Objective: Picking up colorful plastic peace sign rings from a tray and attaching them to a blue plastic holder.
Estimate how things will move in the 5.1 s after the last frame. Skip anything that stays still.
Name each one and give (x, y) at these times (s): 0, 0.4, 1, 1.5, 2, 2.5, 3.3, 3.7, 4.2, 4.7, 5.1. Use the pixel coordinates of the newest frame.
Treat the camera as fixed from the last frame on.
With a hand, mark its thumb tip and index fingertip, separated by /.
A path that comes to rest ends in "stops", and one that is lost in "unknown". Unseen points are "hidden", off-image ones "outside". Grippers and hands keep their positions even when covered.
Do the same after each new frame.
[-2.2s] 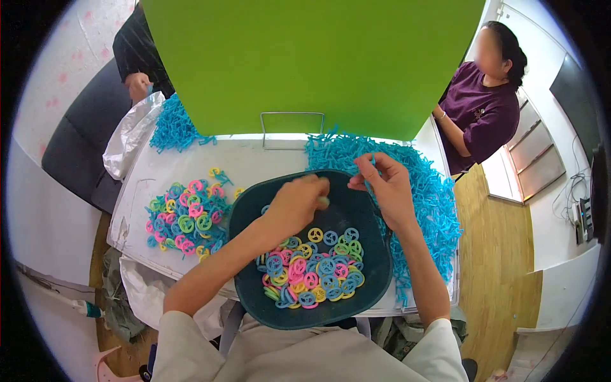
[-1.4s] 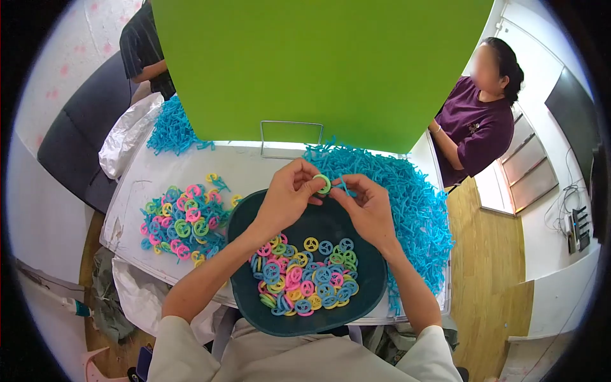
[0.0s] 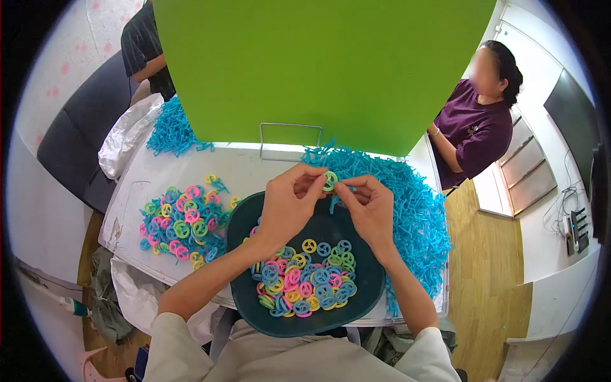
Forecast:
green peace sign ring: (328, 180) (333, 189) (340, 201) (341, 197) hidden hidden (346, 201) (346, 205) (347, 209) hidden hidden
blue plastic holder: (336, 197) (324, 198) (339, 183) (339, 179) (338, 185) (335, 191) (343, 183) (343, 187) (345, 188) (344, 184) (351, 185)
green peace sign ring: hidden hidden hidden hidden (313, 179) (312, 187) (323, 187) (326, 192) (330, 193) (324, 187) (325, 183)
left hand: (323, 180)/(326, 173) (324, 182)/(331, 185) (330, 266)/(335, 258) (315, 256)/(324, 247) (317, 179)/(316, 175) (311, 185)/(313, 184) (313, 184)/(327, 174) (314, 191)/(331, 179) (318, 191)/(335, 178) (316, 185)/(326, 178) (326, 190)/(331, 173)
right hand: (340, 186)/(342, 181) (336, 191)/(333, 177) (337, 190)/(338, 181) (337, 185)/(336, 179) (338, 190)/(339, 183) (335, 194)/(335, 190) (342, 187)/(340, 186) (341, 191)/(340, 192) (344, 187)/(339, 196) (342, 190)/(343, 185) (344, 191)/(349, 179)

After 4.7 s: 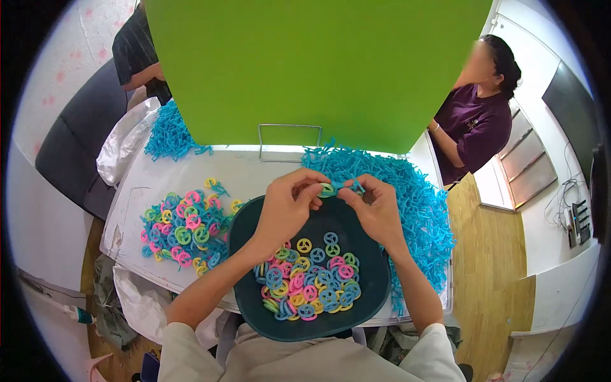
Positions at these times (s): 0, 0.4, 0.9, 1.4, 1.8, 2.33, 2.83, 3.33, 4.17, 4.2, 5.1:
blue plastic holder: (346, 186) (353, 188) (181, 216) hidden hidden hidden hidden hidden hidden hidden hidden
green peace sign ring: (326, 190) (326, 187) (171, 205) hidden hidden hidden hidden hidden hidden hidden hidden
blue peace sign ring: (330, 239) (330, 239) (330, 239) (330, 239) (336, 215) (319, 182) (317, 190) (328, 188) (332, 189) (332, 189) (349, 196)
blue plastic holder: hidden hidden hidden hidden hidden (345, 191) (340, 194) (350, 187) (351, 189) (351, 189) (354, 180)
left hand: (318, 188)/(327, 180) (328, 193)/(332, 176) (170, 212)/(177, 203) (316, 238)/(326, 226) (332, 222)/(341, 208) (321, 180)/(326, 174) (322, 188)/(320, 184) (322, 188)/(333, 182) (324, 192)/(329, 184) (325, 191)/(330, 184) (336, 193)/(339, 187)
right hand: (344, 192)/(344, 187) (346, 193)/(351, 181) (387, 196)/(386, 187) (374, 201)/(377, 192) (382, 172)/(388, 163) (344, 196)/(343, 185) (336, 199)/(336, 193) (339, 193)/(339, 185) (344, 191)/(339, 187) (345, 191)/(339, 187) (366, 171)/(354, 168)

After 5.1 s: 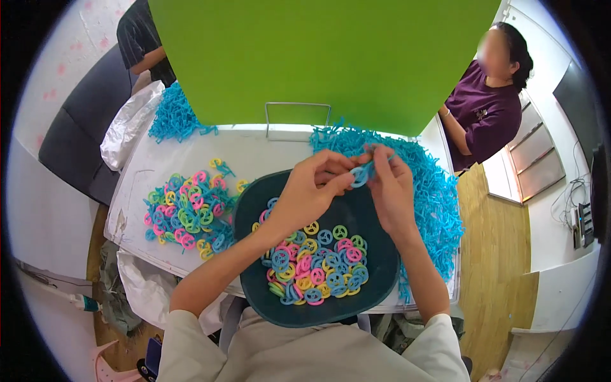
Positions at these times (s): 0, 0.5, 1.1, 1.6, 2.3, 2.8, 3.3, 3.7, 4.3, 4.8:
blue peace sign ring: (358, 177) (364, 192) (357, 195) (351, 198) (349, 190) (348, 194) (343, 199) (340, 199) (330, 192) (324, 171)
blue plastic holder: (364, 160) (376, 170) (353, 172) (351, 173) (347, 169) (350, 171) (350, 178) (346, 179) (337, 165) (344, 168)
blue peace sign ring: (325, 237) (334, 212) (332, 168) (329, 170) (333, 165) (335, 163) (339, 163) (338, 162) (325, 157) (339, 154)
left hand: (345, 173)/(348, 167) (333, 216)/(334, 199) (335, 165)/(330, 167) (328, 170)/(324, 169) (329, 160)/(337, 148) (329, 159)/(336, 149) (333, 161)/(338, 151) (330, 159)/(334, 150) (313, 151)/(321, 149) (321, 161)/(336, 161)
right hand: (376, 151)/(364, 148) (359, 160)/(357, 154) (340, 181)/(347, 156) (336, 180)/(338, 158) (346, 176)/(347, 161) (348, 174)/(350, 167) (349, 170)/(352, 169) (346, 168)/(347, 171) (341, 180)/(338, 152) (338, 185)/(338, 163)

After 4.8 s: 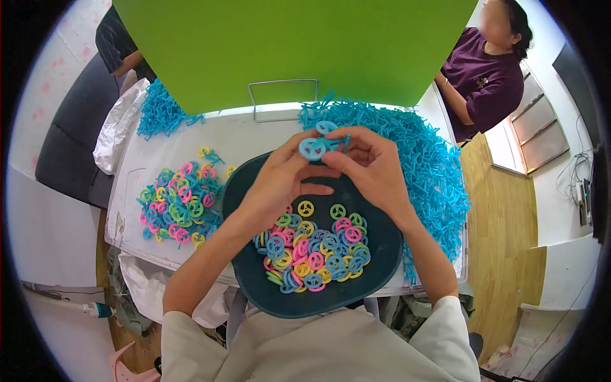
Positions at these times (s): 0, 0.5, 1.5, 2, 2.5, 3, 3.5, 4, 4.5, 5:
blue peace sign ring: (312, 148) (185, 151) hidden hidden hidden hidden hidden hidden hidden hidden
blue plastic holder: (334, 143) (173, 170) hidden hidden hidden hidden hidden hidden hidden hidden
blue peace sign ring: (326, 128) (162, 181) hidden hidden hidden hidden hidden hidden hidden hidden
yellow peace sign ring: (305, 208) (305, 208) (314, 158) (319, 126) (318, 136) (316, 132) (317, 135) (316, 139) (319, 136) (323, 137)
blue plastic holder: hidden hidden (358, 101) (345, 140) (341, 139) (338, 130) (349, 133) (346, 139) (340, 141) (333, 156)
left hand: (307, 137)/(325, 137) (170, 166)/(174, 152) (312, 217)/(316, 203) (317, 120)/(321, 123) (323, 139)/(323, 136) (320, 133)/(318, 129) (320, 133)/(320, 134) (321, 138)/(316, 139) (313, 135)/(317, 126) (315, 134)/(323, 124)
right hand: (329, 162)/(327, 138) (362, 126)/(358, 112) (360, 106)/(356, 101) (349, 144)/(341, 123) (338, 149)/(347, 116) (344, 130)/(337, 129) (340, 140)/(345, 135) (335, 144)/(339, 140) (333, 148)/(335, 123) (334, 147)/(336, 142)

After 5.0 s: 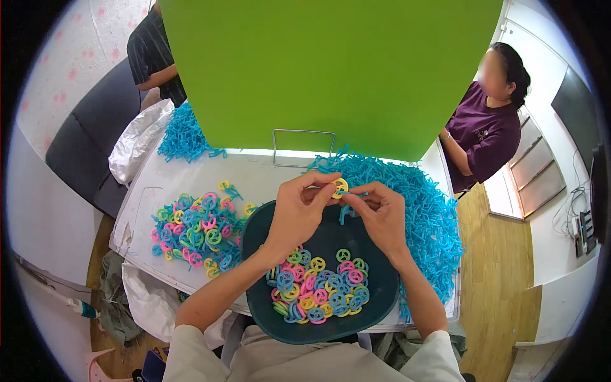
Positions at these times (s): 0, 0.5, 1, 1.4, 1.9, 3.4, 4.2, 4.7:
yellow peace sign ring: (339, 188) (339, 191) (342, 203) (361, 207) hidden hidden (362, 216) (342, 202)
blue plastic holder: (346, 205) (347, 207) (350, 215) (345, 201) (348, 197) (356, 195) (358, 196) (334, 185)
yellow peace sign ring: (318, 264) (318, 264) (318, 264) (322, 239) (328, 199) (336, 197) (340, 194) (305, 184)
left hand: (333, 185)/(340, 177) (334, 191)/(338, 181) (339, 204)/(344, 203) (320, 265)/(321, 256) (329, 193)/(331, 197) (329, 196)/(337, 183) (332, 196)/(334, 188) (308, 190)/(311, 177)
right hand: (347, 197)/(349, 193) (346, 199)/(349, 194) (352, 207)/(349, 190) (357, 189)/(355, 178) (355, 194)/(354, 183) (348, 203)/(352, 198) (353, 194)/(349, 197) (363, 198)/(358, 191)

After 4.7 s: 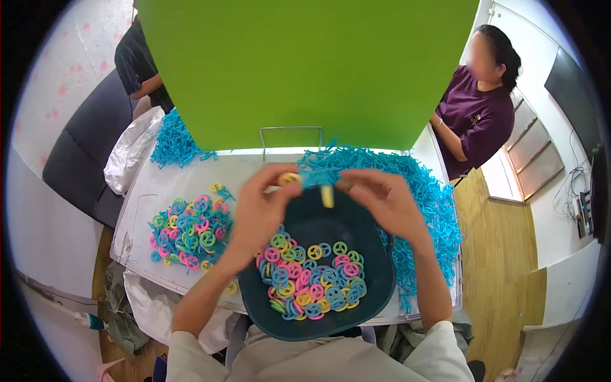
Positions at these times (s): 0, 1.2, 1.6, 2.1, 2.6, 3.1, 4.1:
yellow peace sign ring: (327, 196) (209, 227) stops
blue plastic holder: (319, 179) (199, 218) stops
yellow peace sign ring: (289, 180) (189, 210) stops
yellow peace sign ring: (314, 252) (325, 247) (326, 220) (317, 170) (327, 184) (323, 182) (339, 158)
blue plastic holder: hidden hidden hidden (368, 191) (337, 200) (334, 203) (361, 172)
left hand: (295, 186)/(297, 173) (317, 247)/(320, 240) (324, 220)/(331, 212) (321, 172)/(325, 167) (327, 182)/(330, 176) (321, 177)/(328, 175) (342, 162)/(342, 158)
right hand: (351, 190)/(346, 183) (380, 178)/(383, 175) (376, 176)/(383, 176) (364, 184)/(369, 182) (350, 183)/(348, 181) (342, 189)/(334, 193) (357, 178)/(358, 168)

